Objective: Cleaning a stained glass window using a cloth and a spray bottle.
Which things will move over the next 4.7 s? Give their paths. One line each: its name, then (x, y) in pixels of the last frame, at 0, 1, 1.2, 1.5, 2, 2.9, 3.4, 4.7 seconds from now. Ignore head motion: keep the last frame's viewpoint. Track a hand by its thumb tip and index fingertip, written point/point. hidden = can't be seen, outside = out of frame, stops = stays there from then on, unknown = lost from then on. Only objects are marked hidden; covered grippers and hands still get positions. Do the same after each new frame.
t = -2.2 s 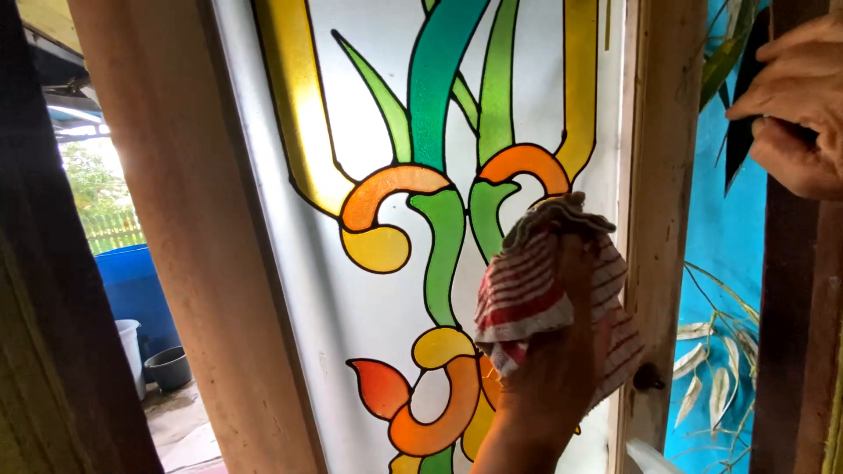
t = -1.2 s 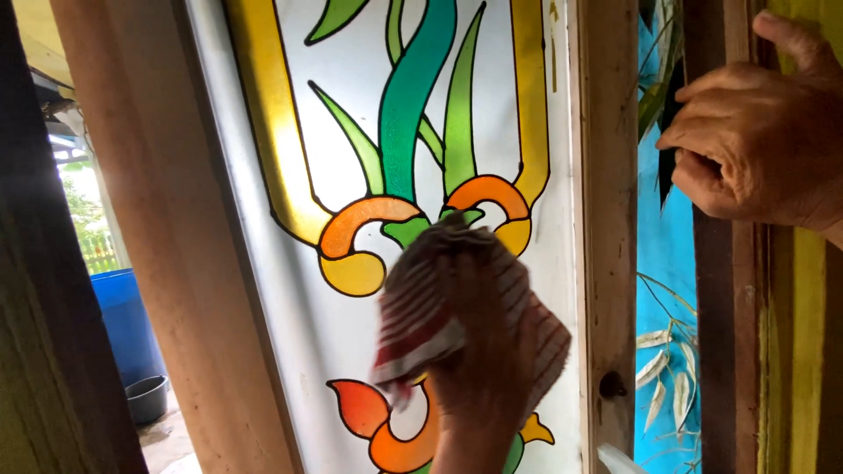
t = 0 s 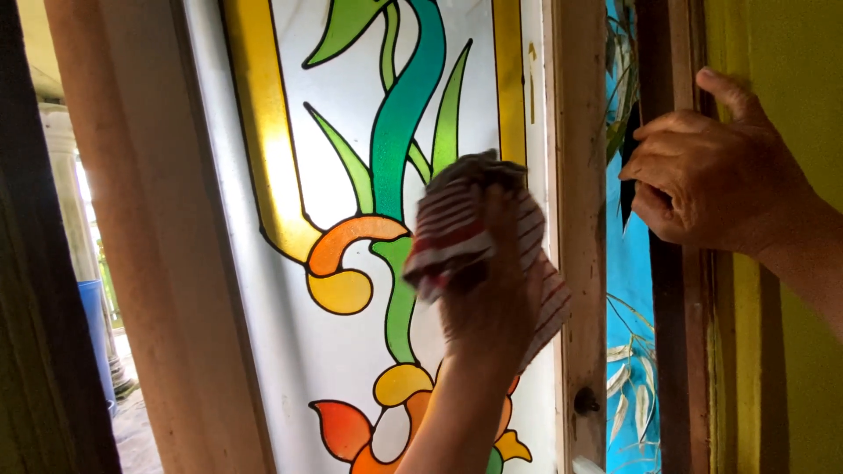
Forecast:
red and white striped cloth: (483, 250) (401, 259) (390, 245) (407, 305) (310, 160) (471, 258) (458, 213) (305, 206)
left hand: (531, 269)/(499, 200) (476, 264)/(417, 204) (468, 246)/(409, 191) (475, 306)/(424, 256) (418, 159)/(332, 83) (528, 271)/(498, 201) (514, 238)/(479, 155) (419, 204)/(345, 138)
right hand: (644, 192)/(646, 185) (641, 184)/(648, 185) (639, 184)/(644, 185) (639, 185)/(645, 183) (629, 186)/(631, 186) (631, 186)/(634, 191) (629, 188)/(628, 190) (631, 243)/(626, 241)

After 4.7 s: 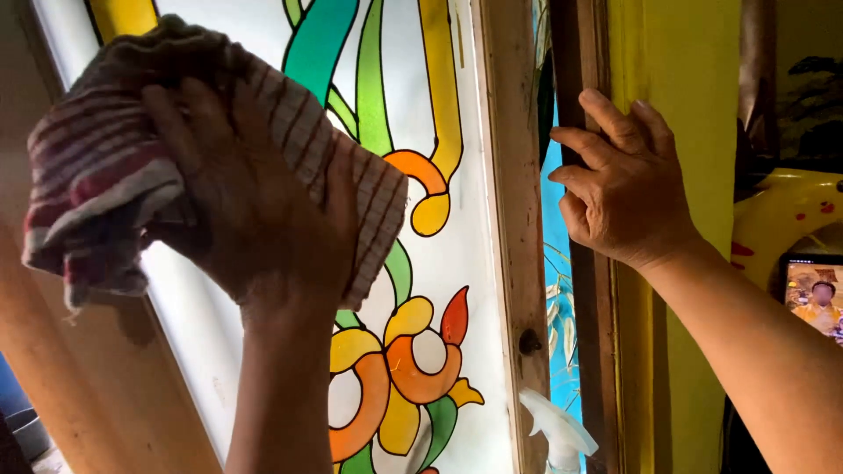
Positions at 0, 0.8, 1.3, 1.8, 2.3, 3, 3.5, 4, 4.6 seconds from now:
red and white striped cloth: (211, 165) (457, 242) (331, 206) (425, 355) (418, 390) (314, 408) (474, 386) (369, 430) (452, 444)
left hand: (348, 156)/(253, 82) (486, 250)/(473, 179) (412, 203)/(347, 150) (475, 356)/(436, 292) (484, 365)/(440, 307) (412, 379)/(344, 344) (488, 384)/(469, 350) (433, 407)/(380, 375) (470, 472)/(465, 420)
right hand: (569, 187)/(564, 186) (572, 191)/(568, 187) (574, 187)/(570, 188) (588, 191)/(583, 191) (589, 187)/(585, 189) (580, 278)/(577, 266) (580, 291)/(582, 279) (567, 291)/(571, 281) (569, 291)/(574, 283)

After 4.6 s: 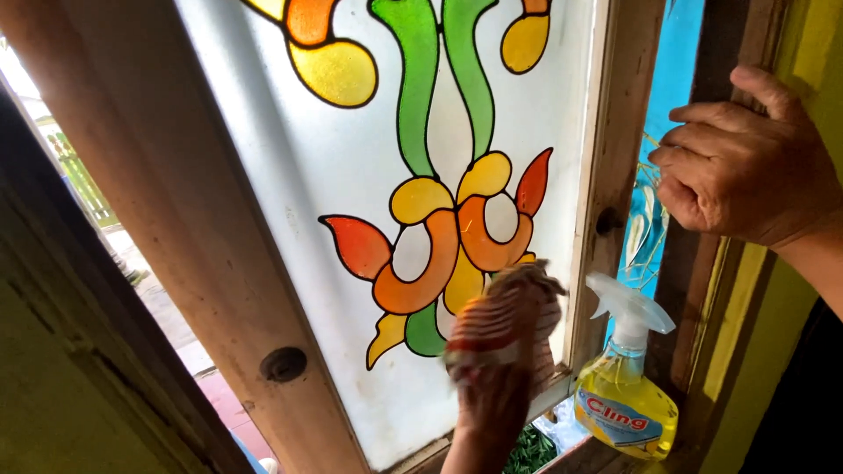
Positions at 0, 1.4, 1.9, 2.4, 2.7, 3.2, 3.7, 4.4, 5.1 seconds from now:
red and white striped cloth: (504, 325) (422, 383) (508, 332) (481, 319) (462, 311) (460, 273) (401, 283) (393, 271) (518, 261)
left hand: (520, 351)/(520, 304) (478, 357)/(434, 326) (527, 353)/(537, 304) unknown
right hand: (667, 168)/(675, 160) (656, 176)/(661, 165) (653, 176)/(659, 164) (654, 180)/(658, 169) (653, 187)/(660, 170) (661, 187)/(666, 169) (668, 182)/(673, 169) (674, 177)/(677, 165) (672, 173)/(675, 160)

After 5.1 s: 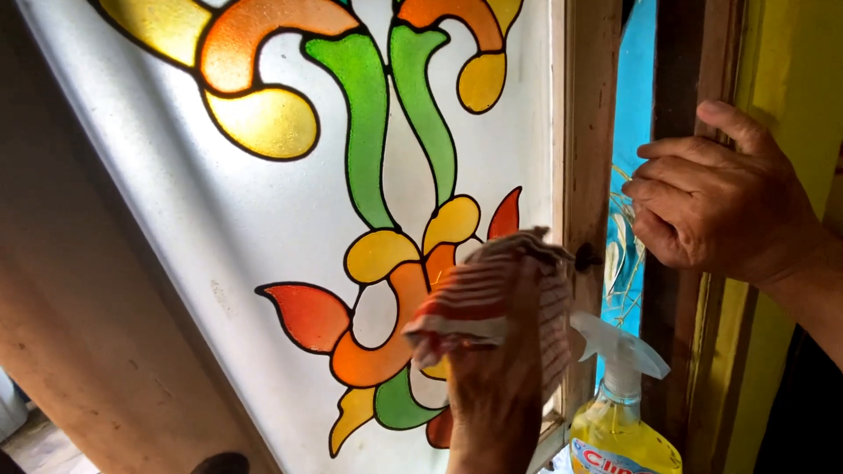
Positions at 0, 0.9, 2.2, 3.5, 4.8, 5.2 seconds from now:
red and white striped cloth: (494, 305) (419, 309) (360, 328) (450, 304) (445, 239) (397, 107)
left hand: (525, 365)/(505, 307) (480, 315)/(434, 250) (454, 308)/(372, 259) (504, 323)/(470, 257) (496, 248)/(481, 170) (480, 139)/(442, 36)
right hand: (640, 204)/(642, 191) (645, 186)/(645, 170) (655, 182)/(652, 172) (661, 174)/(649, 164) (659, 186)/(646, 183) (656, 190)/(646, 185)

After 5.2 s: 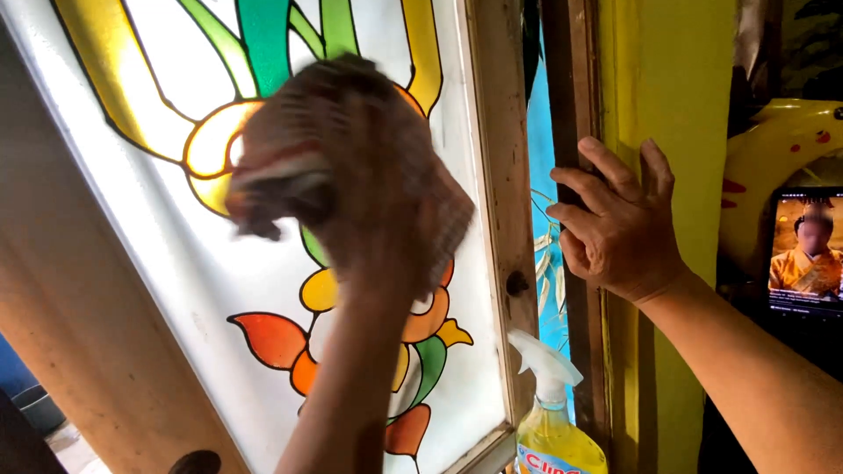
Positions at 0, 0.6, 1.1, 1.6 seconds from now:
red and white striped cloth: (349, 165) (383, 158) (423, 193) (384, 130)
left hand: (420, 187)/(381, 114) (429, 180)/(406, 109) (459, 209)/(443, 145) (442, 158)/(407, 74)
right hand: (569, 224)/(561, 219) (569, 225)/(561, 221) (565, 226)/(558, 224) (557, 236)/(552, 232)

